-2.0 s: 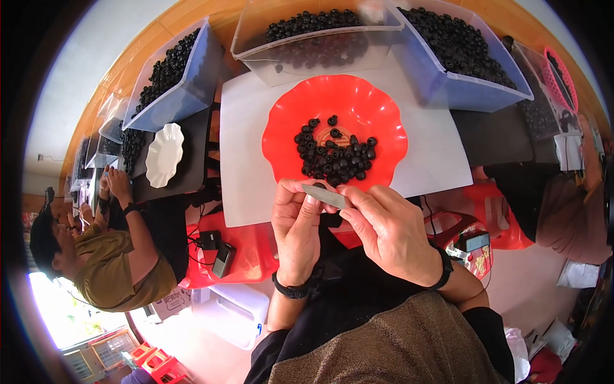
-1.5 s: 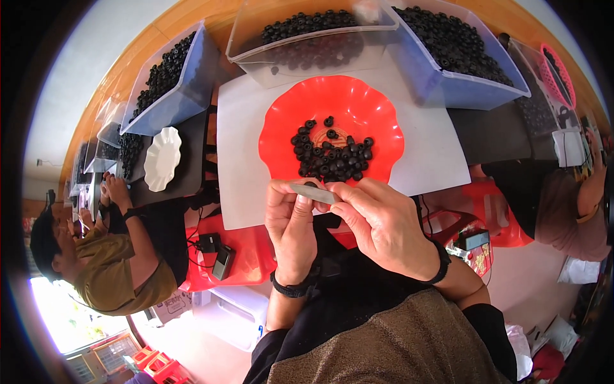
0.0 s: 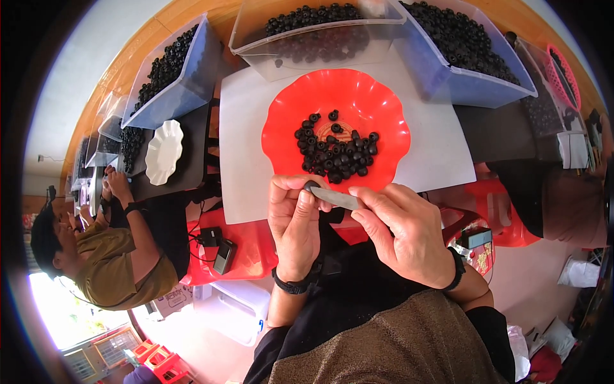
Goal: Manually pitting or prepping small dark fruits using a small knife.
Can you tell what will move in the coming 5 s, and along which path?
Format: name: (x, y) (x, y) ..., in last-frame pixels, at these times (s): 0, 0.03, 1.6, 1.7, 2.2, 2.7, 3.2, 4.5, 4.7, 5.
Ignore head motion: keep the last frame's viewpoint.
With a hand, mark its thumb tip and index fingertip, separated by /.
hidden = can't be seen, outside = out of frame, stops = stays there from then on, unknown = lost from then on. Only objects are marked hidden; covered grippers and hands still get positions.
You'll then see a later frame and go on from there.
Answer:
small knife with pale yellow handle: (355, 204) (355, 204) (357, 209) (356, 208) (362, 184) (379, 181) (433, 183) (368, 183) (362, 190) (362, 193)
small dark fruit: (311, 186) (311, 186) (319, 194) (324, 195) (322, 194) (347, 197) hidden hidden hidden hidden
left hand: (306, 192)/(304, 183) (306, 192)/(303, 183) (315, 196)/(311, 187) (320, 199)/(316, 190) (316, 197)/(317, 183) (345, 200)/(341, 183) (359, 64)/(357, 64) (317, 177)/(326, 164) stops
right hand: (357, 214)/(363, 192) (357, 214)/(363, 192) (356, 197)/(349, 221) (357, 197)/(350, 222) (342, 186)/(347, 198) (364, 182)/(362, 193) (423, 183)/(423, 196) (373, 191)/(370, 199) (367, 196)/(367, 202) (366, 192)/(360, 217)

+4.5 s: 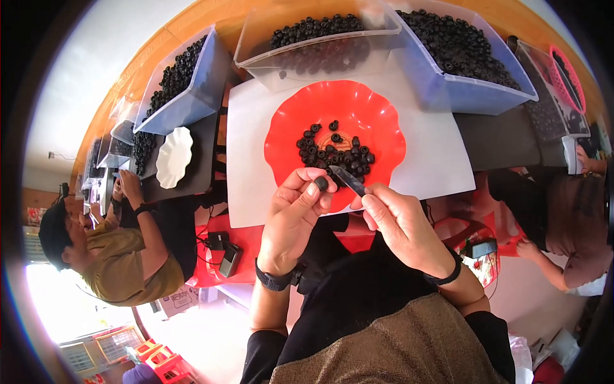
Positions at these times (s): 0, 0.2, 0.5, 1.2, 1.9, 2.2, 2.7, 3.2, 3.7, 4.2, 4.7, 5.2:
small knife with pale yellow handle: (363, 191) (357, 197) (356, 201) (356, 206) (353, 204) (353, 203) (362, 189) (363, 186) (352, 182) (350, 205) (348, 205) (341, 197)
small dark fruit: (321, 182) (321, 182) (322, 183) (323, 184) (326, 189) (331, 192) (334, 194) (338, 196) (334, 193) (331, 191) stops
left hand: (313, 185)/(322, 172) (313, 186)/(321, 173) (313, 185)/(320, 171) (313, 187)/(317, 174) (316, 189)/(319, 180) (320, 191)/(324, 183) (323, 195)/(332, 183) (325, 195)/(334, 183) (323, 194)/(330, 181) (323, 198)/(325, 184) (324, 198)/(327, 186) (326, 196)/(332, 182)
right hand: (367, 199)/(366, 207) (361, 203)/(362, 210) (360, 200)/(355, 224) (357, 206)/(355, 231) unknown

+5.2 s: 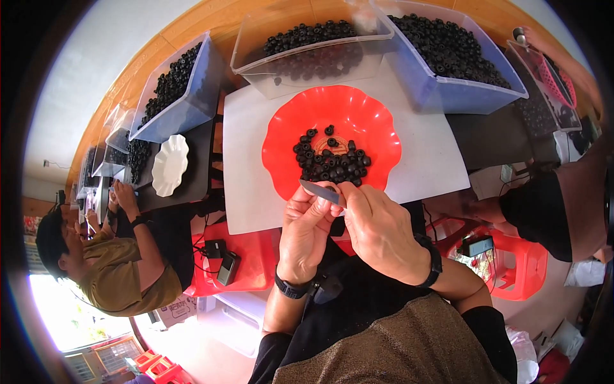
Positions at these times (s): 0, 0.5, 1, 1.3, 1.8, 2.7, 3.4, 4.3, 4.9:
small knife with pale yellow handle: (340, 200) (346, 174) (340, 188) (327, 190) (349, 16) (342, 139) (341, 162) (350, 199) (351, 204)
small dark fruit: (328, 192) (334, 193) (327, 199) (323, 205) hidden hidden hidden hidden hidden
left hand: (325, 199)/(330, 185) (328, 198)/(328, 183) (314, 214)/(317, 178) (305, 204)/(309, 178) (304, 211)/(306, 200) (303, 207)/(301, 200) (318, 196)/(314, 174) (315, 200)/(318, 176) (312, 203)/(310, 192)
right hand: (349, 209)/(345, 188) (350, 195)/(354, 180) (332, 214)/(329, 211) (326, 225)/(320, 214) (319, 21)/(331, 35) (356, 141)/(353, 140) (334, 190)/(330, 181) (352, 211)/(352, 179) (350, 217)/(354, 188)

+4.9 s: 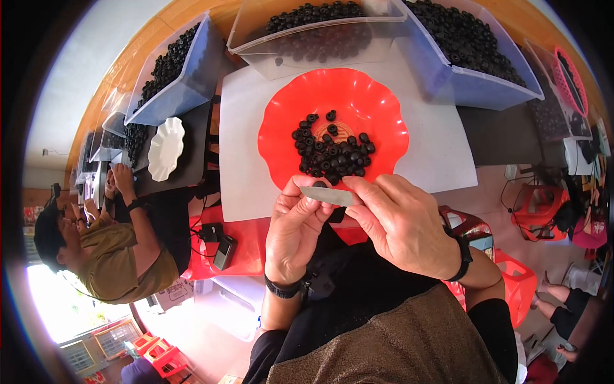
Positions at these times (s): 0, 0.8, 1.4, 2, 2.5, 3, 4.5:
small knife with pale yellow handle: (351, 199) (346, 200) (353, 200) (349, 205) (364, 178) (347, 182) (418, 183)
small dark fruit: (319, 186) (321, 190) (323, 195) (321, 195) (329, 204) (330, 203) hidden
left hand: (310, 194)/(308, 182) (314, 198)/(312, 186) (313, 199)/(313, 187) (313, 204)/(310, 193) (319, 204)/(322, 199) (324, 205)/(326, 198) (320, 124)/(330, 114)
right hand: (350, 212)/(356, 182) (348, 210)/(350, 188) (358, 208)/(361, 182) (351, 216)/(354, 192) (358, 198)/(362, 176) (334, 203)/(322, 190) (407, 196)/(395, 195)

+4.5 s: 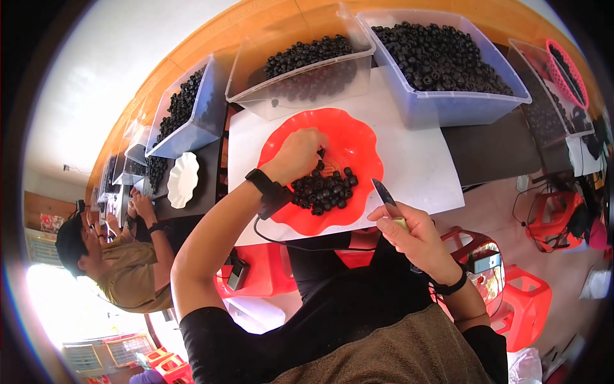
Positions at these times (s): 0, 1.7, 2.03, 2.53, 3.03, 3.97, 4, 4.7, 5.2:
small knife with pale yellow handle: (393, 209) (326, 229) (326, 230) (325, 229) (332, 220) (327, 227) (330, 223) (327, 231) (320, 230)
left hand: (314, 158)/(321, 149) (296, 224)/(300, 213) (297, 224)/(299, 212) (297, 224)/(299, 212) (300, 223)/(303, 215) (302, 229)/(303, 218) (303, 231)/(304, 220) (291, 222)/(294, 208) (300, 229)/(305, 210)
right hand: (381, 222)/(372, 221) (331, 237)/(329, 214) (331, 237)/(330, 216) (330, 237)/(328, 217) (333, 231)/(336, 211) (330, 234)/(333, 214) (331, 231)/(335, 210) (325, 242)/(328, 213) (326, 234)/(309, 209)

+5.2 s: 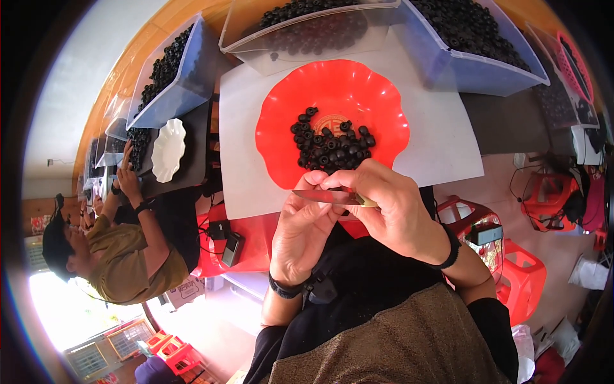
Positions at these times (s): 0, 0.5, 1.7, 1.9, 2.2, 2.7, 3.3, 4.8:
small knife with pale yellow handle: (342, 198) (359, 174) (349, 205) (361, 182) (354, 206) (363, 183) (398, 167) (358, 196)
small dark fruit: (326, 191) (324, 194) (322, 191) (338, 203) (328, 192) (331, 196) hidden hidden
left hand: (317, 198)/(322, 175) (312, 204)/(322, 180) (312, 200)/(313, 187) (330, 207)/(331, 194) (318, 200)/(317, 188) (325, 200)/(321, 182) (344, 163)/(338, 148) (303, 185)/(310, 172)
right hand: (347, 202)/(330, 173) (356, 196)/(357, 161) (350, 218)/(352, 189) (361, 195)/(364, 167) (355, 218)/(357, 190) (352, 197)/(354, 175) (371, 204)/(371, 166) (359, 208)/(358, 175)

